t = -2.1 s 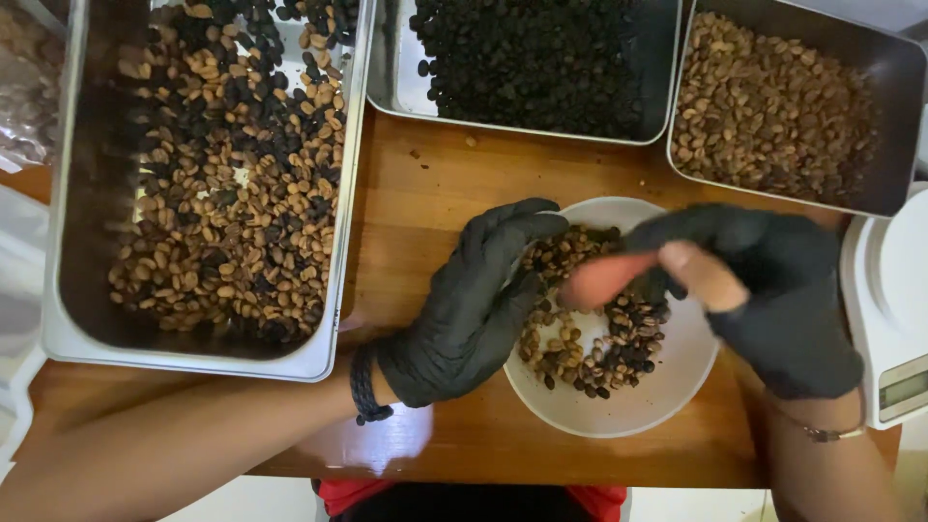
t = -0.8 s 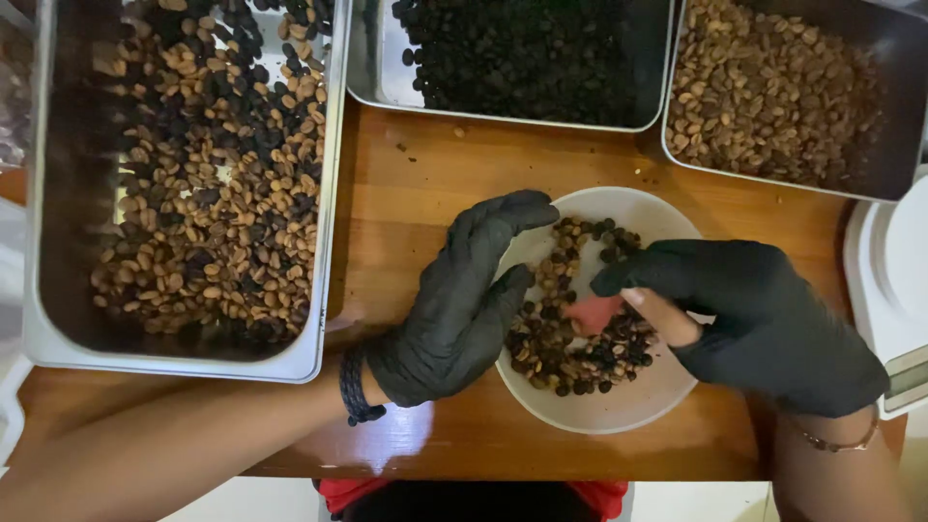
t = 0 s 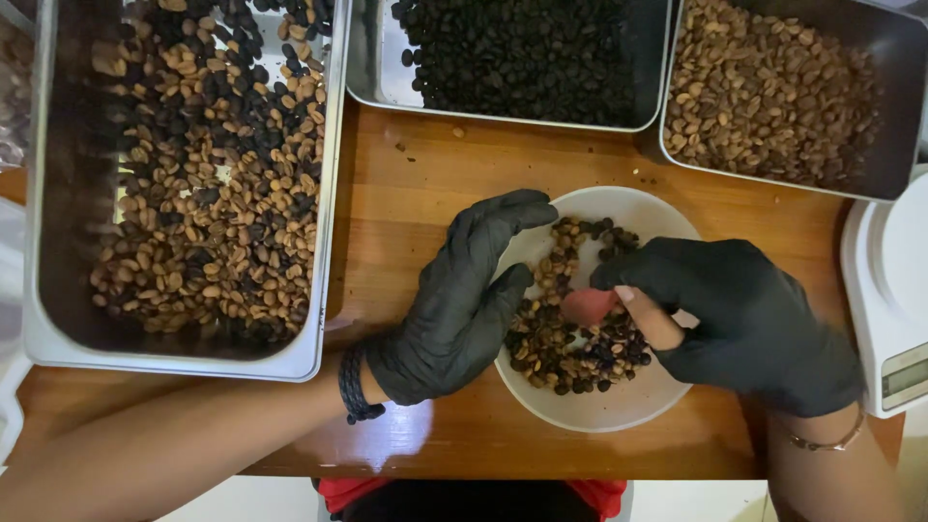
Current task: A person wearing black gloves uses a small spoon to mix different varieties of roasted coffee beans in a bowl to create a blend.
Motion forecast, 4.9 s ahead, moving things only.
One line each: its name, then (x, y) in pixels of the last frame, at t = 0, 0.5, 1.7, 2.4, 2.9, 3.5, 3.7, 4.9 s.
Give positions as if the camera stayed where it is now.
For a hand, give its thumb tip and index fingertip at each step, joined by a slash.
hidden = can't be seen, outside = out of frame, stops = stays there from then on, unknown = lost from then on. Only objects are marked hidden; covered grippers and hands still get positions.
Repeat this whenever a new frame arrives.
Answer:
small red plastic spoon: (594, 304) (563, 305) (568, 300) (551, 314) (559, 298) (538, 317) (539, 321) (624, 129)
right hand: (627, 288)/(615, 298) (597, 293)/(569, 286) (613, 290)/(572, 281) (584, 299)/(557, 296) (591, 277)/(561, 291) (576, 307)/(551, 300) (575, 308)/(565, 315) (694, 136)/(687, 177)

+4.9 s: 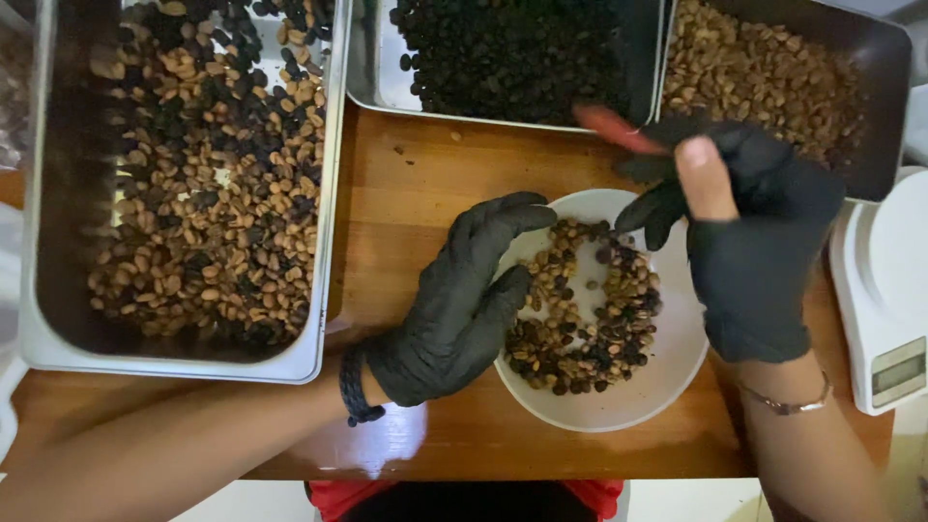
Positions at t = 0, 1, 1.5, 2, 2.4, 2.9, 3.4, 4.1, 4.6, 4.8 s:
small red plastic spoon: (621, 132) (568, 328) (576, 331) (617, 245) (585, 260) (554, 309) (560, 300) (545, 302) (559, 311) (565, 285)
right hand: (688, 139)/(681, 180) (590, 309)/(583, 313) (605, 315)/(602, 319) (676, 221)/(654, 259) (634, 235)/(611, 234) (589, 296)/(580, 308) (592, 288)/(579, 279) (579, 304)/(554, 284) (598, 292)/(579, 293) (601, 275)/(574, 263)

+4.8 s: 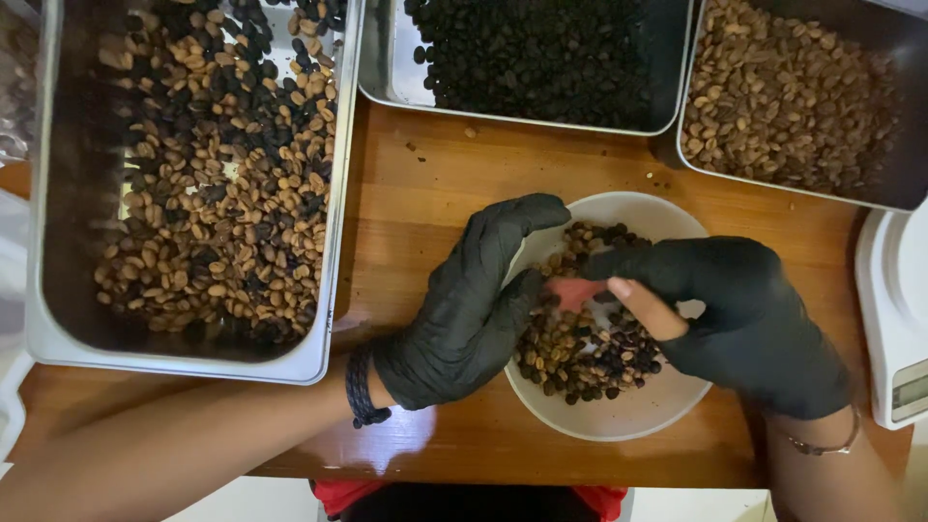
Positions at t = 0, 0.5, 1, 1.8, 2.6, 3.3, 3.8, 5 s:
small red plastic spoon: (579, 291) (565, 306) (565, 299) (571, 311) (586, 302) (574, 315) (563, 329) (551, 329)
right hand: (616, 282)/(588, 268) (606, 297)/(586, 296) (605, 294)/(580, 291) (608, 295)/(581, 298) (624, 290)/(614, 294) (608, 296)/(589, 304) (601, 312)/(594, 318) (584, 313)/(581, 326)

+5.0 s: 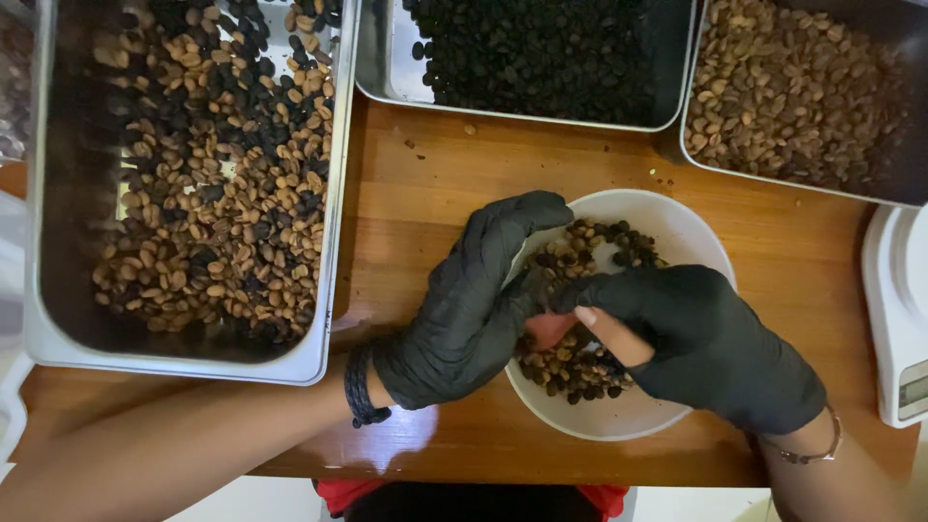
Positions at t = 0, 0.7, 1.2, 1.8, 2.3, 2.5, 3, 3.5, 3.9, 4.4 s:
small red plastic spoon: (552, 328) (553, 350) (603, 310) (594, 291) (556, 313) (558, 326) (559, 321) (553, 325) (551, 328) (630, 243)
right hand: (585, 312)/(582, 324) (587, 321)/(578, 327) (643, 271)/(613, 281) (631, 271)/(597, 269) (600, 316)/(574, 299) (593, 317)/(581, 314) (600, 319)/(579, 302) (591, 317)/(561, 304) (590, 317)/(572, 304) (705, 223)/(662, 226)

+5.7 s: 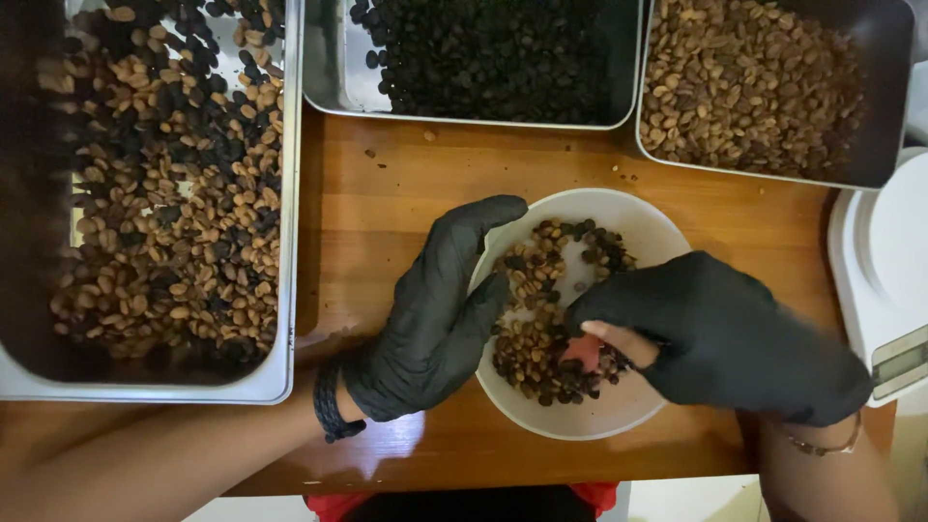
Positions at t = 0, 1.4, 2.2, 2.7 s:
small red plastic spoon: (584, 349) (571, 367) (589, 336) (568, 312)
left hand: (491, 278)/(509, 209) (491, 278)/(509, 214) (509, 315)/(522, 252) unknown
right hand: (601, 323)/(591, 348) (579, 346)/(575, 368) (604, 308)/(604, 326) (618, 313)/(569, 290)

